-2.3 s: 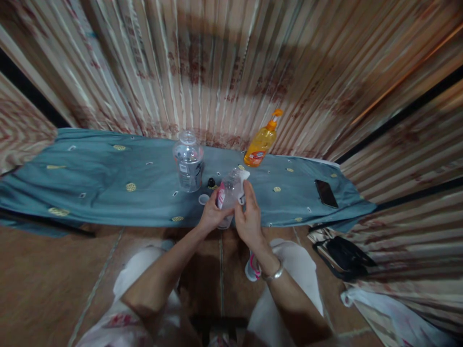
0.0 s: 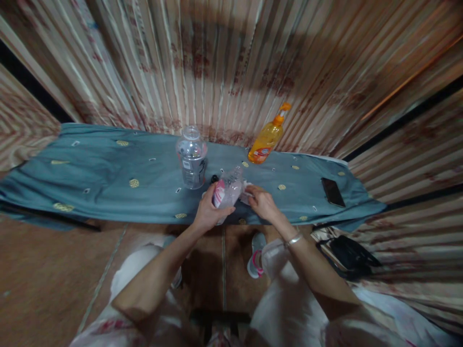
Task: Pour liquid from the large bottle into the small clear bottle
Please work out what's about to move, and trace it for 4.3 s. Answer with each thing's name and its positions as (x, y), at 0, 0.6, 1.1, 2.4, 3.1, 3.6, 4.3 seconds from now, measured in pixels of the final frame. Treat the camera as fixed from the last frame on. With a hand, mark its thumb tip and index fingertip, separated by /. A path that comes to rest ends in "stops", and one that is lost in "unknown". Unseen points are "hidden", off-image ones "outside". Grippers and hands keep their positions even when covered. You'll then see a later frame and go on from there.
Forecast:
small clear bottle with pink label: (229, 192) (224, 199) (223, 200) (238, 200) stops
white tissue: (246, 193) (254, 201) stops
black nozzle cap: (215, 179) (215, 179) (225, 173) (251, 180) stops
left hand: (234, 209)/(219, 182) (232, 215)/(217, 190) (231, 215)/(218, 192) (242, 219)/(232, 187) stops
right hand: (250, 196)/(245, 192) (222, 187)/(216, 180) (218, 174)/(218, 171) (249, 189)/(238, 178) (246, 190)/(238, 174) (243, 185)/(244, 177) (244, 187)/(243, 173)

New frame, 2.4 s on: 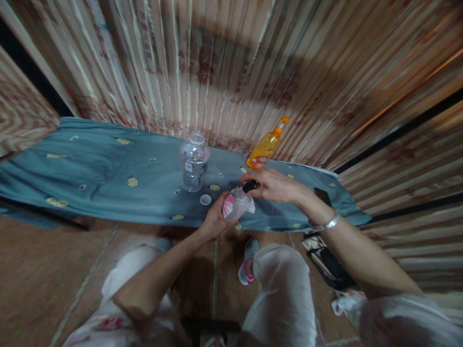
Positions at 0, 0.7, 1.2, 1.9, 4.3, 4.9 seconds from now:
small clear bottle with pink label: (236, 204) (235, 204) (235, 204) (236, 204) (247, 209) (249, 204)
black nozzle cap: (250, 186) (250, 186) (250, 185) (251, 186) (257, 174) (261, 172)
right hand: (247, 194)/(237, 183) (244, 195)/(237, 179) (242, 190)/(243, 182) (243, 192)/(242, 179) (259, 188)/(249, 191) (256, 189)/(253, 188)

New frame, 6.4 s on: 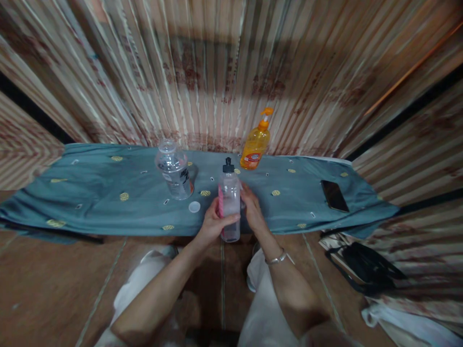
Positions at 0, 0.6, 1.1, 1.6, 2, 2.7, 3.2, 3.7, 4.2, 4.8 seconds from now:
small clear bottle with pink label: (230, 205) (219, 188) (238, 188) (247, 191) (259, 180) (252, 163) stops
white tissue: (242, 200) (236, 196) (235, 199) (234, 202) stops
black nozzle cap: (229, 166) (214, 151) (243, 150) (250, 148) (269, 143) (257, 142) (264, 146) stops
left hand: (240, 215)/(229, 199) (230, 198)/(216, 188) (247, 200)/(235, 181) (252, 198)/(243, 180) (256, 184)/(251, 175) (254, 177)/(246, 164) (255, 180)/(248, 165) (254, 183)/(245, 167) (236, 190)/(229, 173) (209, 202)/(204, 185)
right hand: (240, 192)/(234, 180) (234, 209)/(231, 192) (245, 191)/(241, 178) (253, 183)/(244, 184) (260, 174)/(258, 173) (250, 163)/(255, 152) (252, 170)/(259, 160) unknown

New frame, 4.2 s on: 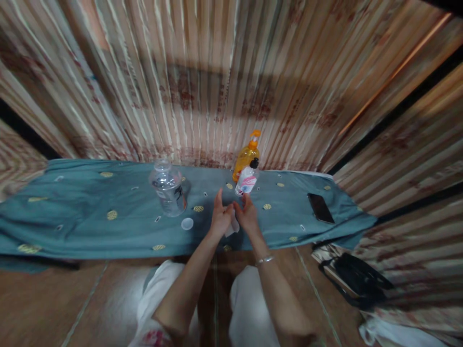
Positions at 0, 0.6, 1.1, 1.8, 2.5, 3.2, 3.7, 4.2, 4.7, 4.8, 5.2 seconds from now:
large clear bottle with orange label: (169, 190) (169, 190) (169, 190) (177, 184) (187, 209) stops
white screw cap: (187, 224) (188, 224) (188, 224) (206, 206) (227, 205) (219, 205) (223, 209) stops
left hand: (230, 205)/(222, 189) (203, 219)/(198, 201) (182, 214)/(155, 190) (186, 196)/(163, 176) (189, 218)/(191, 195) (191, 216)/(193, 196) (193, 217)/(198, 199) stops
right hand: (234, 202)/(241, 192) (206, 218)/(209, 204) (183, 233)/(192, 216) (202, 214)/(203, 204) (221, 212)/(224, 197) (218, 211)/(215, 200) (220, 213)/(221, 210) (224, 216)/(222, 203) (222, 214)/(221, 204) (222, 213)/(221, 206) (221, 210)/(220, 207)

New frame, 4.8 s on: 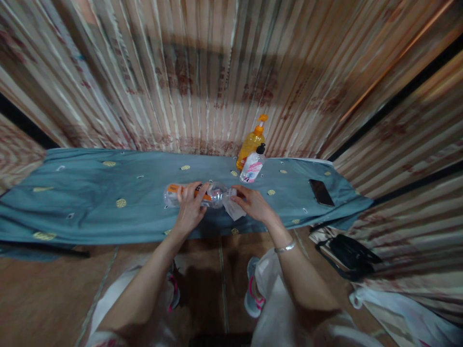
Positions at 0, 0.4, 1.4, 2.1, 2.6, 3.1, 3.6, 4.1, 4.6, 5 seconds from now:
white tissue: (234, 208) (234, 208) (234, 208) (234, 208) (234, 208) (234, 208) (234, 208) (234, 208) (227, 200) (237, 170)
large clear bottle with orange label: (197, 196) (196, 195) (199, 194) (199, 194) (199, 195) (199, 195) (199, 194) (197, 191) (204, 184) (212, 192)
white screw cap: (232, 193) (232, 193) (233, 190) (233, 190) (232, 191) (232, 189) (231, 189) (228, 184) (221, 171) (215, 161)
left hand: (203, 203)/(208, 185) (202, 204)/(206, 185) (205, 202)/(207, 183) (204, 201)/(206, 182) (204, 202)/(207, 183) (205, 202)/(207, 182) (205, 202)/(206, 182) (204, 199)/(201, 178) (210, 195)/(193, 172) (218, 195)/(206, 180)
right hand: (230, 197)/(228, 191) (229, 195)/(227, 192) (231, 196)/(230, 186) (228, 194)/(232, 189) (229, 194)/(230, 190) (228, 192)/(230, 191) (228, 189)/(235, 197) (233, 193)/(234, 187) (232, 206)/(226, 199) (236, 176)/(233, 161)

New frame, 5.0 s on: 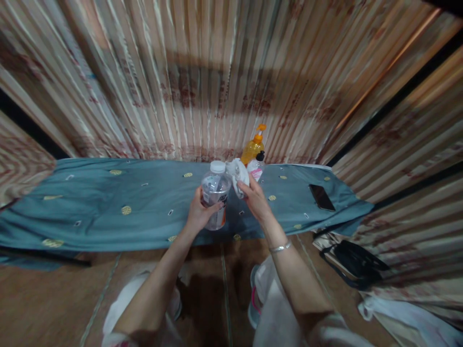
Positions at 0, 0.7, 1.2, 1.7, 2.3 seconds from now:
white tissue: (239, 176) (200, 183) (219, 174) (213, 197) (220, 185)
large clear bottle with orange label: (215, 198) (195, 200) (209, 194) (205, 194) (215, 201)
white screw cap: (218, 168) (229, 176) (237, 182) (230, 175) (250, 196)
left hand: (221, 201)/(209, 186) (212, 202)/(207, 186) (218, 203)/(208, 183) (211, 199)/(205, 182) (220, 210)/(219, 190)
right hand: (238, 182)/(234, 168) (212, 192)/(205, 182) (227, 174)/(225, 179) (224, 215)/(217, 196) (228, 184)/(229, 185)

